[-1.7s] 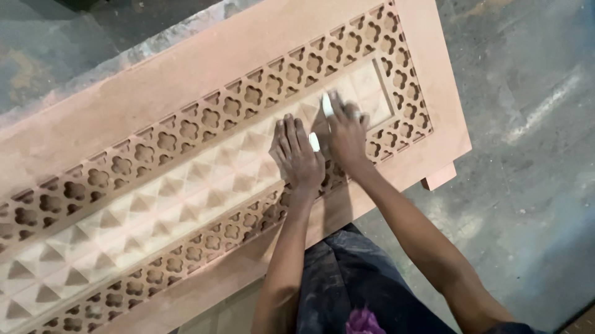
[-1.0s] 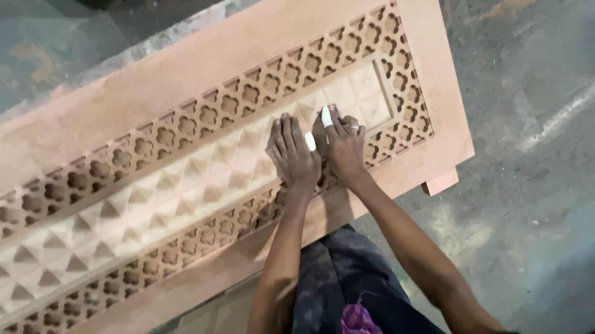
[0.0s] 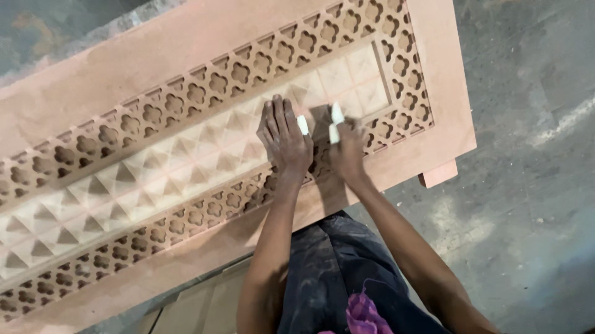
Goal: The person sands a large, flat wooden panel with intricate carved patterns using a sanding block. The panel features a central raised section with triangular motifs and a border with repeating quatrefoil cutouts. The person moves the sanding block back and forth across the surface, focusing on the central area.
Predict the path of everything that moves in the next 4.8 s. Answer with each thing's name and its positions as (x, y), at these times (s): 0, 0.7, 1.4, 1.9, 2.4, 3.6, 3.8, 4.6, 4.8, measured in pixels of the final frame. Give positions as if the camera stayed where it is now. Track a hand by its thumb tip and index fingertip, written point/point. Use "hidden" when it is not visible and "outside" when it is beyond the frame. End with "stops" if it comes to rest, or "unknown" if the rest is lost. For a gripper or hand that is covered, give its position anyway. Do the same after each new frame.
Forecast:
small grey piece of sandpaper: (323, 114) (335, 119) (320, 125) (303, 100) (300, 95) (333, 120) (327, 106) (323, 108) (324, 99)
left hand: (301, 123)/(285, 102) (300, 128)/(284, 103) (285, 132)/(270, 115) (285, 134)/(263, 118) (282, 130)/(261, 117) (295, 149)/(289, 123) (324, 145)/(321, 117) (345, 139)/(323, 106) (344, 141)/(324, 106)
right hand: (338, 142)/(334, 123) (348, 140)/(349, 119) (333, 152)/(330, 124) (310, 136)/(310, 118) (301, 130)/(303, 106) (339, 138)/(335, 120) (341, 122)/(340, 113) (357, 113)/(357, 89) (357, 111)/(356, 91)

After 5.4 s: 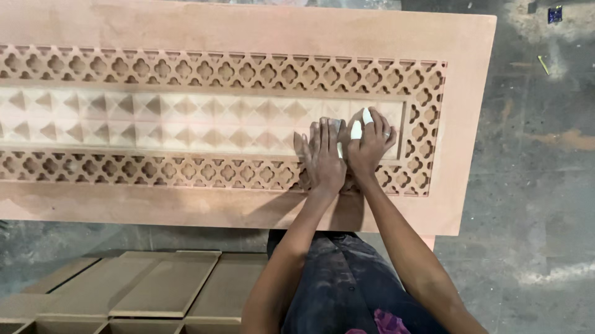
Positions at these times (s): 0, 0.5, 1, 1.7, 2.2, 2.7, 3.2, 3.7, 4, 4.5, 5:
small grey piece of sandpaper: (336, 125) (334, 111) (334, 143) (293, 131) (290, 125) (283, 126) (279, 121) (278, 110) (281, 104) (283, 132) (280, 147)
left hand: (336, 145)/(330, 114) (344, 145)/(331, 114) (333, 164)/(335, 139) (259, 159)/(246, 146) (261, 160)/(233, 137) (260, 159)/(232, 138) (260, 161)/(235, 138) (252, 161)/(232, 140) (250, 161)/(231, 140) (251, 159)/(229, 138) (272, 159)/(252, 138)
right hand: (358, 134)/(364, 117) (359, 127)/(365, 112) (363, 131)/(366, 114) (312, 151)/(295, 141) (294, 150)/(289, 136) (297, 162)/(287, 144) (290, 156)/(286, 142) (294, 162)/(282, 139) (302, 148)/(280, 132) (306, 159)/(291, 151) (288, 166)/(282, 150)

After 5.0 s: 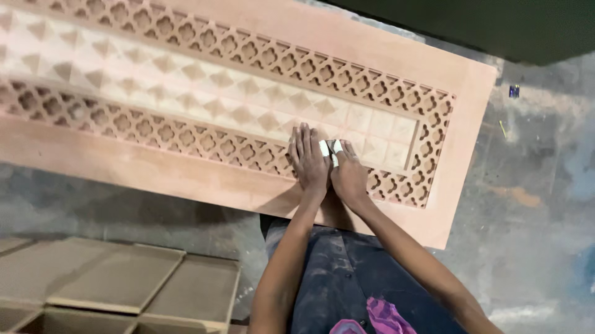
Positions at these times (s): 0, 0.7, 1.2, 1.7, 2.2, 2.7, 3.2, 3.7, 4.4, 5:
small grey piece of sandpaper: (335, 146) (364, 148) (371, 151) (364, 160) (373, 142) (359, 142) (363, 121) (359, 136) stops
left hand: (324, 155)/(313, 132) (330, 159)/(341, 143) (331, 160)/(342, 142) (326, 161)/(338, 142) (327, 158)/(340, 139) (325, 159)/(338, 138) (325, 161)/(335, 140) stops
right hand: (339, 165)/(336, 149) (361, 168)/(361, 160) (355, 163)/(367, 153) (351, 162)/(369, 146) (351, 152)/(362, 153) (344, 147)/(351, 138) (341, 149)/(349, 139) (342, 144)/(351, 137) (343, 148)/(350, 136) (342, 148)/(346, 139)

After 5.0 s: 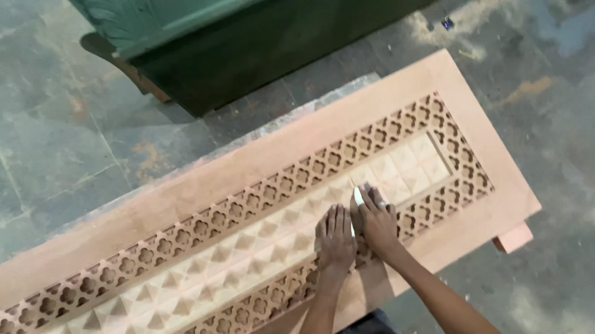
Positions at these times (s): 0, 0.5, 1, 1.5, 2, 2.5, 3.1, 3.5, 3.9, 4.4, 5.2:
small grey piece of sandpaper: (365, 192) (363, 181) (370, 194) (352, 174) (360, 184) (365, 189) (363, 180) (362, 179) (383, 198) stops
left hand: (351, 232)/(344, 210) (352, 235)/(347, 212) (348, 233)/(346, 210) (349, 225)/(342, 202) (350, 224)/(346, 204) (346, 210)/(341, 194) (344, 210)/(339, 194) (343, 212)/(337, 194) (346, 212)/(337, 194) (344, 211)/(337, 194) (350, 212)/(344, 189)
right hand: (360, 209)/(357, 198) (355, 214)/(358, 195) (364, 210)/(360, 192) (348, 198)/(351, 189) (351, 203)/(353, 188) (364, 213)/(363, 197) (360, 208)/(361, 197) (362, 209)/(364, 193) (391, 218)/(385, 206) (387, 207)/(375, 185) (381, 212)/(374, 191)

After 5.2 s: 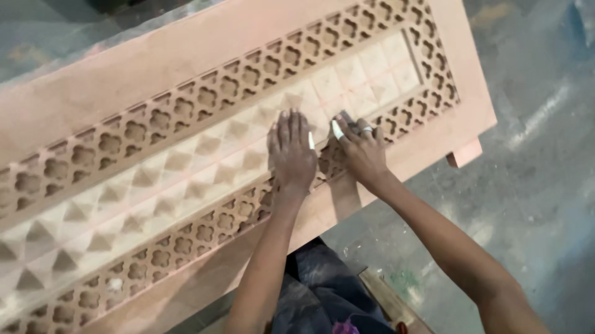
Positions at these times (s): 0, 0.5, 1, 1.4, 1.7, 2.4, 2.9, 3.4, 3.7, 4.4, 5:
small grey piece of sandpaper: (343, 120) (334, 99) (351, 116) (349, 108) (349, 114) (307, 92) (318, 108) (310, 91) (310, 92) (318, 111) (326, 122)
left hand: (306, 138)/(300, 110) (311, 136)/(303, 108) (305, 141)/(301, 112) (299, 142)/(292, 111) (299, 145)/(293, 114) (293, 144)/(286, 113) (295, 135)/(289, 107) (296, 134)/(291, 104) (298, 135)/(292, 104) (296, 140)/(287, 107) (299, 131)/(287, 102)
right hand: (340, 139)/(335, 115) (347, 140)/(341, 128) (346, 138)/(340, 112) (354, 144)/(345, 125) (351, 137)/(342, 114) (312, 130)/(310, 116) (312, 127)/(310, 117) (312, 125)/(310, 116) (314, 128)/(312, 114) (317, 133)/(310, 112) (323, 141)/(310, 115)

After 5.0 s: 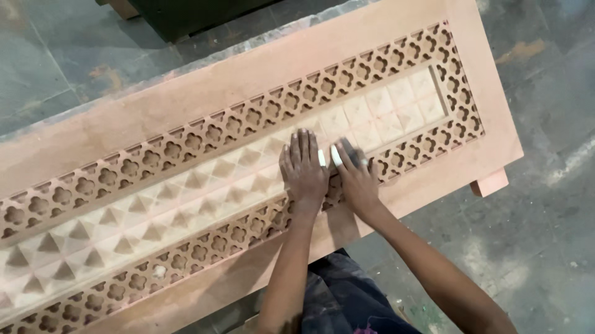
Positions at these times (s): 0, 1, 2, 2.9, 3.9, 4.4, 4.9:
small grey piece of sandpaper: (344, 148) (336, 146) (322, 132) (323, 137) (308, 155) (323, 144) (330, 141)
left hand: (318, 156)/(308, 129) (312, 150)/(299, 130) (318, 152)/(298, 130) (315, 152)/(296, 130) (309, 163)/(313, 156) (311, 159)/(321, 143) (314, 160)/(328, 142)
right hand: (340, 166)/(329, 141) (350, 174)/(338, 154) (317, 155)/(325, 131) (320, 146)/(325, 126) (329, 180)/(331, 167) (353, 167)/(371, 155) (351, 167)/(366, 150)

